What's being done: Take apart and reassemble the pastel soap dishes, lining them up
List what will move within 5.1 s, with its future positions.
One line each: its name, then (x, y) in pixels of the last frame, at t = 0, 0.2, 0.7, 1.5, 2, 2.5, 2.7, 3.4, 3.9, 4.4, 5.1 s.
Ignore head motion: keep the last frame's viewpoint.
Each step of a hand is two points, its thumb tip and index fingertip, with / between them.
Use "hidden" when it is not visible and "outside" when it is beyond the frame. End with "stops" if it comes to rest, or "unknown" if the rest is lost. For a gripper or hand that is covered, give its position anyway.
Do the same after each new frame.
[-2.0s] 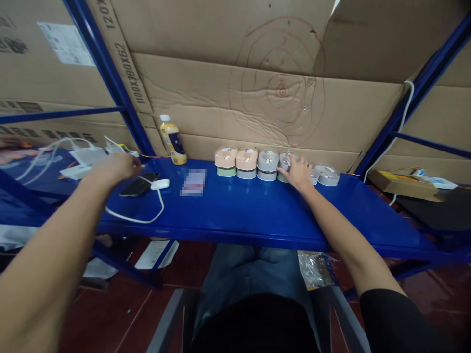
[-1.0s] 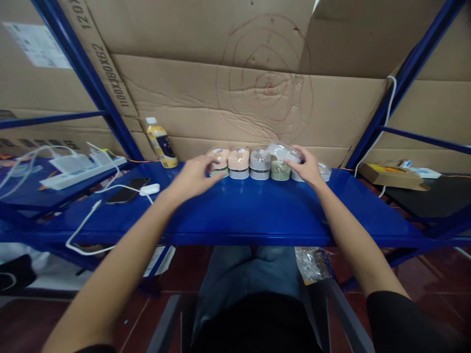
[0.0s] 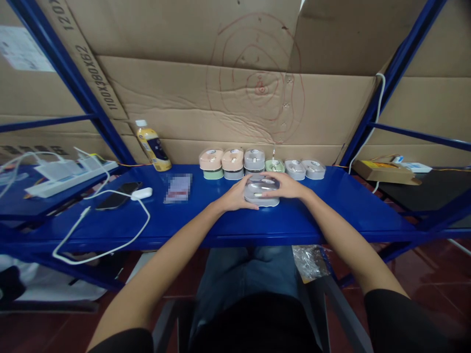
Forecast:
grey soap dish: (261, 193) (259, 192) (247, 174) (226, 182) (255, 187) (260, 191) (260, 192) (318, 197) (331, 171) stops
green soap dish: (274, 166) (274, 166) (274, 166) (274, 166) (274, 166) (274, 166) (274, 166) (274, 166) (274, 166) (272, 168) (257, 192)
clear soap dish lid: (262, 184) (281, 169) (290, 178) (288, 185) (290, 170) (260, 188) (260, 188) hidden hidden hidden hidden
left hand: (259, 210)/(256, 174) (259, 206)/(260, 190) (246, 183)/(245, 179) (227, 190)/(223, 184) (252, 197)/(251, 184) (259, 207)/(252, 173) (260, 207)/(251, 173) (258, 204)/(255, 181) (258, 204)/(256, 184) (258, 203)/(256, 184) (258, 210)/(251, 174)
right hand: (262, 196)/(257, 175) (276, 173)/(274, 165) (281, 183)/(281, 174) (293, 199)/(286, 182) (281, 183)/(283, 166) (262, 203)/(254, 179) (259, 204)/(251, 180) (318, 207)/(318, 184) (332, 165)/(345, 165) (273, 178)/(274, 160) (251, 203)/(250, 177)

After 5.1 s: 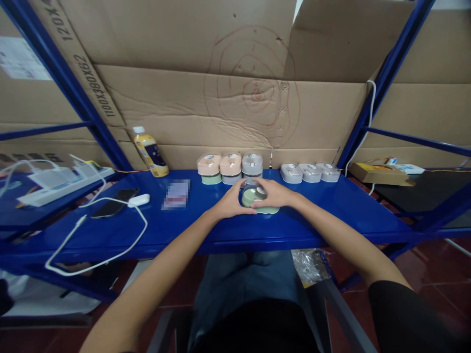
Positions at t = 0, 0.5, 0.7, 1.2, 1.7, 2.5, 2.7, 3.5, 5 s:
grey soap dish: (329, 173) (329, 173) (329, 173) (329, 173) (329, 173) (329, 173) (329, 173) (328, 172) (313, 164)
green soap dish: (255, 197) (255, 196) (241, 172) (256, 199) (256, 198) (270, 201) (272, 187) (273, 172) (273, 172)
clear soap dish lid: (255, 190) (274, 175) (281, 174) (273, 178) (257, 193) hidden hidden hidden hidden
left hand: (257, 214)/(249, 178) (253, 201)/(254, 198) (234, 179)/(238, 181) (254, 208)/(253, 189) (257, 214)/(249, 175) (248, 202)/(245, 184) (249, 202)/(248, 190) (248, 203)/(248, 194) (249, 203)/(248, 196)
right hand: (250, 207)/(249, 181) (269, 180)/(271, 171) (272, 173)/(273, 167) (265, 190)/(261, 170) (254, 211)/(243, 188) (276, 219)/(268, 189) (269, 201)/(273, 182) (326, 166)/(337, 165) (270, 173)/(274, 155)

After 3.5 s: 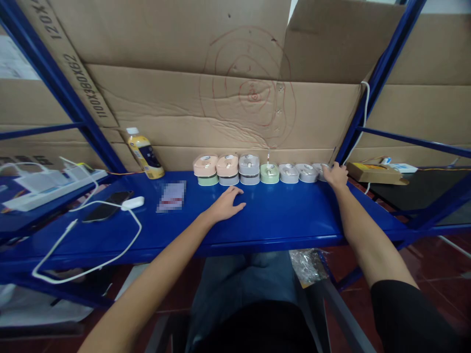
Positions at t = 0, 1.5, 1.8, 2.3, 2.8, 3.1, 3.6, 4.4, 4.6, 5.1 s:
grey soap dish: (325, 173) (310, 164) stops
grey soap dish: (249, 165) (249, 165) (248, 164) (249, 184) (249, 200) (249, 201) (226, 170) (248, 200) stops
clear soap dish lid: hidden hidden hidden hidden (249, 197) (271, 175) (277, 170) (249, 196) stops
left hand: (245, 204)/(245, 195) (246, 204)/(245, 197) (246, 204)/(245, 197) (229, 177)/(241, 178) (253, 217)/(248, 183) (250, 213)/(250, 195) (223, 174)/(226, 177) (252, 215)/(243, 181) (251, 215)/(242, 180) (250, 213)/(245, 186)
right hand: (323, 166)/(333, 165) (267, 174)/(271, 156) (250, 177)/(247, 160) (269, 187)/(257, 170) (250, 217)/(242, 188) (262, 185)/(263, 168) (271, 171)/(270, 166) (247, 214)/(242, 188) stops

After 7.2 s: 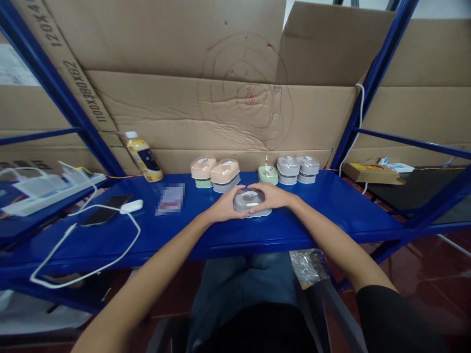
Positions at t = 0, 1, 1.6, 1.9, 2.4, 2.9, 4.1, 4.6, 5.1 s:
grey soap dish: (308, 165) (308, 165) (308, 165) (308, 165) (308, 165) (308, 165) hidden (295, 165) (296, 165)
green soap dish: (268, 175) (268, 175) (268, 175) (268, 175) (268, 175) (268, 175) hidden (255, 180) (255, 180)
grey soap dish: (288, 165) (288, 165) (288, 165) (288, 165) (288, 165) (288, 165) hidden (276, 165) (276, 164)
grey soap dish: (250, 201) (246, 193) (249, 201) (248, 202) (253, 199) (265, 166) hidden (255, 166) (255, 165)
grey soap dish: (288, 179) (288, 179) (288, 179) (288, 179) (288, 179) (288, 179) hidden (276, 180) (275, 180)
grey soap dish: (307, 178) (307, 178) (307, 178) (307, 178) (307, 178) (307, 178) hidden (295, 179) (296, 178)
clear soap dish lid: (249, 197) (274, 173) (249, 198) (248, 200) hidden hidden hidden hidden hidden
left hand: (250, 215)/(248, 186) (241, 200)/(243, 194) (250, 216)/(242, 184) (249, 216)/(243, 184) (246, 209)/(239, 182) (224, 189)/(216, 180) (236, 181)/(217, 172) (241, 174)/(217, 163) (239, 171)/(219, 161)
right hand: (251, 213)/(244, 189) (269, 177)/(269, 168) (249, 217)/(243, 190) (248, 218)/(241, 191) (259, 212)/(250, 185) (257, 167)/(270, 155) unknown

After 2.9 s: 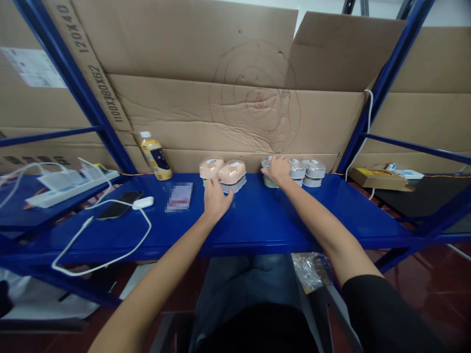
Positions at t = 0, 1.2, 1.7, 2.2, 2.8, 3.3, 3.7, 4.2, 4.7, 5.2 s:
grey soap dish: (314, 169) hidden (301, 168) stops
grey soap dish: (297, 169) hidden (282, 168) stops
grey soap dish: (271, 168) hidden (261, 168) stops
peach soap dish: (232, 172) (236, 169) (239, 167) (238, 166) (257, 197) (254, 202) (253, 201) (248, 185) (256, 202) (258, 202)
grey soap dish: (297, 181) hidden (284, 182) stops
grey soap dish: (313, 181) hidden (301, 182) stops
clear soap dish lid: hidden hidden hidden hidden (257, 194) (278, 179) (284, 181) (285, 178) (257, 198) (258, 198)
left hand: (230, 189)/(223, 180) (242, 182)/(223, 173) (247, 176)/(224, 163) (245, 172)/(226, 162) (248, 212)/(249, 185) (251, 215)/(252, 194) (249, 207)/(252, 201) (242, 196)/(242, 191) (254, 217)/(248, 184) (255, 218)/(250, 187)

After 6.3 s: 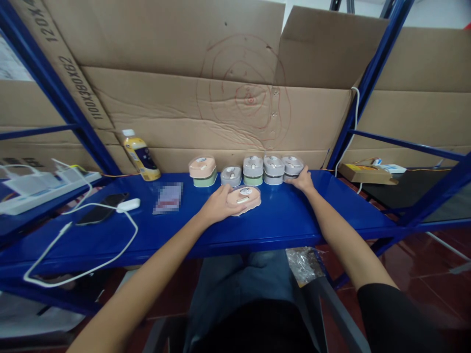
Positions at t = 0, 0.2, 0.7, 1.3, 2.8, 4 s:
grey soap dish: (253, 165) (253, 165) (252, 167) (256, 164) (262, 164) (263, 163)
peach soap dish: (244, 199) (243, 198) (243, 198) (241, 197) (244, 174) (244, 175)
grey soap dish: (231, 176) (231, 176) (231, 176) (231, 176) (231, 176) (246, 202)
left hand: (246, 206)/(234, 196) (248, 204)/(232, 195) (245, 204)/(231, 194) (237, 209)/(231, 193) (249, 183)/(236, 167) (243, 213)/(245, 189)
right hand: (285, 181)/(304, 167) (288, 176)/(308, 164) (248, 175)/(238, 172) (252, 177)/(247, 178) (264, 174)/(259, 167) (261, 180)/(258, 175)

